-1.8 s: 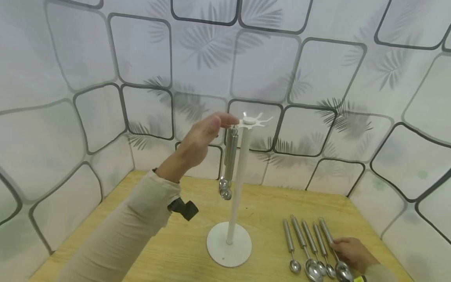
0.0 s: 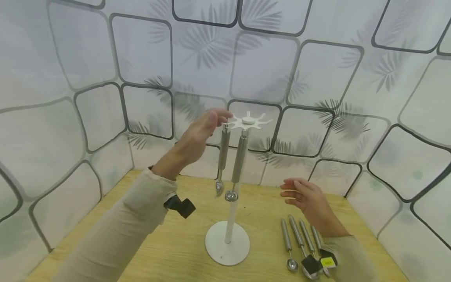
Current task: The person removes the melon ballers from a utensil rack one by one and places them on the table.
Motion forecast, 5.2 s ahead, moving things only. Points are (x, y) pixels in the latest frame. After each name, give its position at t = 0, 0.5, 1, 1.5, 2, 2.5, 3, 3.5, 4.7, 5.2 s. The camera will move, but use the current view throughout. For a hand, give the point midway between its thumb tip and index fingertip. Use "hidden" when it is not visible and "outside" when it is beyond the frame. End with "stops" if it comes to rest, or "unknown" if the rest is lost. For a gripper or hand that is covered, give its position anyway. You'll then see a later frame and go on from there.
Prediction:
small steel melon baller: (238, 164) (238, 164) (254, 166) (260, 163) (269, 166) (289, 187) (309, 206) (324, 219) hidden hidden
right hand: (289, 182) (268, 168) (249, 170) (252, 171) (263, 174) (285, 189) (308, 205) (324, 217) unknown

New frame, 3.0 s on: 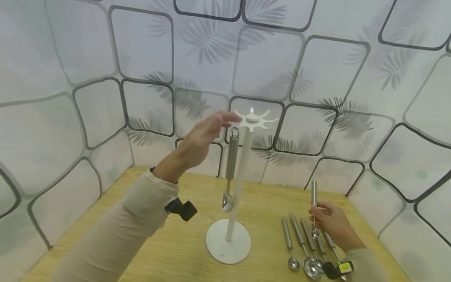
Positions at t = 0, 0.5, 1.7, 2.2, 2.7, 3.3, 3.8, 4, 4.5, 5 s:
small steel melon baller: (314, 207) (329, 220) hidden hidden (342, 246) stops
medium steel melon baller: (230, 170) (230, 170) (230, 170) (230, 170) (230, 170) (230, 170) (230, 170) (230, 170) (250, 179) (255, 179)
right hand: (310, 204) (326, 217) unknown

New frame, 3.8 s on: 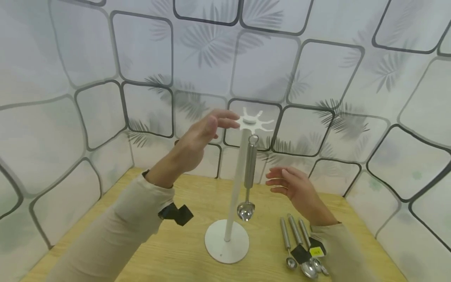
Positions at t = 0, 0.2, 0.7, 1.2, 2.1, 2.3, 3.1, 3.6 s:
medium steel melon baller: (249, 177) (249, 177) (246, 177) (251, 178) (284, 211) (285, 220) (274, 239) (273, 239)
right hand: (276, 171) (264, 167) (239, 173) (244, 175) (281, 198) (282, 205) (273, 223) (271, 225)

